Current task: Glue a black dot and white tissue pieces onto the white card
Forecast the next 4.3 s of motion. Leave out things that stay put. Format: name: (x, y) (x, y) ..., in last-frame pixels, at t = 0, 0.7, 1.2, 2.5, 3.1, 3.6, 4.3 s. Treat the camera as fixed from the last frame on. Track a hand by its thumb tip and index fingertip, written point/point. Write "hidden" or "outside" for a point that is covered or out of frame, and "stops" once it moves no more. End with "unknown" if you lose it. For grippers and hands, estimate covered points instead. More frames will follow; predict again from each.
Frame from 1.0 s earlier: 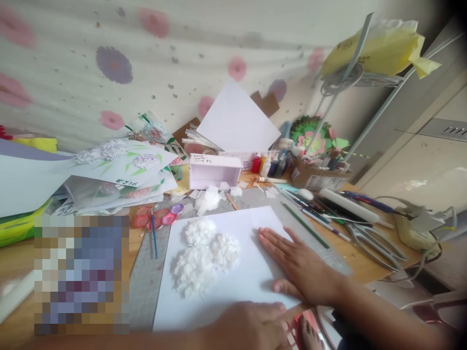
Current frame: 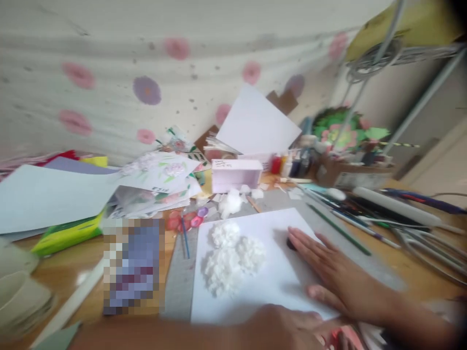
white card with tissue flowers and black dot: (252, 270) (252, 270) (252, 270) (252, 270) (261, 271) (274, 278) (276, 299)
right hand: (310, 293)/(298, 241) (303, 280)/(294, 227) (304, 302)/(287, 243) (314, 313)/(296, 253) (317, 326)/(297, 258) (346, 298)/(336, 280) (363, 267)/(326, 258)

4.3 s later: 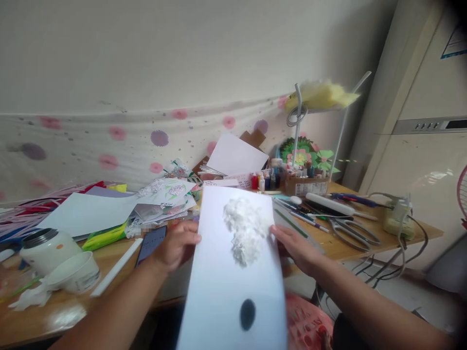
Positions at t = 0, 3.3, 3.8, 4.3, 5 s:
white card with tissue flowers and black dot: (237, 262) (266, 245) stops
pointed wooden stick: hidden hidden (241, 196) (252, 210) (248, 209)
small white tissue piece: hidden hidden (233, 205) (240, 221) (232, 217)
right hand: (269, 227)/(262, 231) (241, 203)/(241, 201) (235, 202)/(240, 201) (246, 220)/(248, 216) (241, 237)/(239, 228)

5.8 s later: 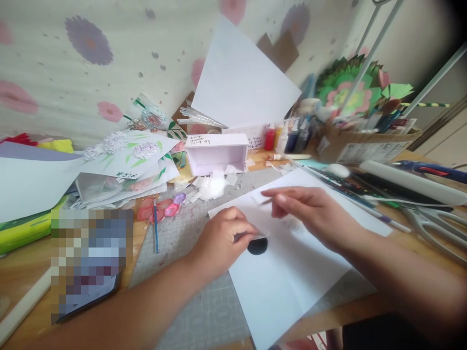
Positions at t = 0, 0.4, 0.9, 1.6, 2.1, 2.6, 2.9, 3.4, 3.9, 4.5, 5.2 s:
pointed wooden stick: (267, 201) (266, 212) (260, 205) (259, 212) (260, 207) (264, 205) (263, 201) (263, 206) (266, 214) (271, 211) (260, 210)
small white tissue piece: (258, 234) (258, 235) (244, 225) (253, 234) (256, 235) (256, 233) (256, 232) (256, 231) (256, 225) (257, 230) (257, 232)
left hand: (251, 236)/(261, 237) (248, 234)/(257, 240) (240, 222)/(249, 225) (245, 232)/(252, 238) (245, 233)/(249, 235) (258, 241)/(266, 236) (255, 235)/(256, 239) (255, 238)/(266, 233) (253, 233)/(256, 239) (250, 233)/(256, 245) (245, 233)/(253, 239)
right hand: (275, 198)/(266, 204) (261, 207)/(265, 221) (264, 197)/(263, 205) (257, 213)/(259, 225) (257, 201)/(261, 211) (265, 196)/(264, 204) (262, 193)/(263, 201) (263, 199)/(261, 203) (267, 203)/(267, 212) (265, 206)/(271, 216) (256, 213)/(259, 225)

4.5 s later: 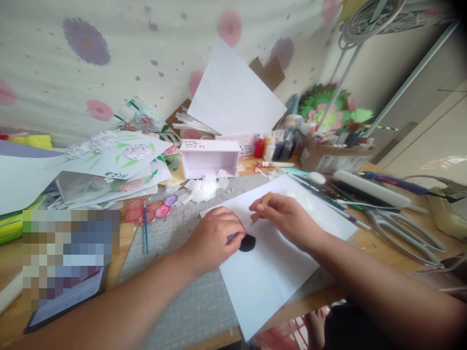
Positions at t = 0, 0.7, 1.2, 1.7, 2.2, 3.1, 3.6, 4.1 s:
pointed wooden stick: (260, 210) (250, 210) (259, 192) (229, 175) (236, 171) (265, 209) (253, 219) (254, 208)
small white tissue piece: hidden hidden hidden hidden (227, 182) (253, 223) (248, 225) hidden
left hand: (241, 232)/(246, 242) (236, 232)/(243, 238) (252, 254)/(260, 238) (247, 240)/(246, 239) (244, 237)/(246, 236) (239, 229)/(248, 234) (239, 230)/(247, 232) (245, 242)/(257, 243)
right hand: (255, 206)/(260, 215) (247, 213)/(249, 225) (257, 182)/(260, 192) (219, 176)/(223, 184) (228, 168)/(231, 177) (261, 208)/(264, 218) (251, 215)/(254, 226) (250, 214)/(251, 224)

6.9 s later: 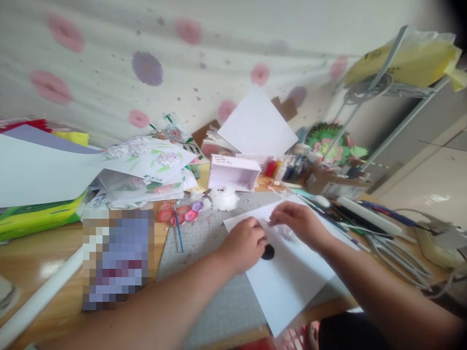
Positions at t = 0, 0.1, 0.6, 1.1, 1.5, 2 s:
pointed wooden stick: (273, 222) (281, 227) (292, 221) (284, 230) stops
small white tissue piece: (266, 225) (272, 231) stops
right hand: (274, 210)/(275, 216) (280, 221)/(281, 229) (289, 221)/(290, 229) (282, 226)/(283, 234) (283, 227)/(283, 234) (279, 227)/(279, 235)

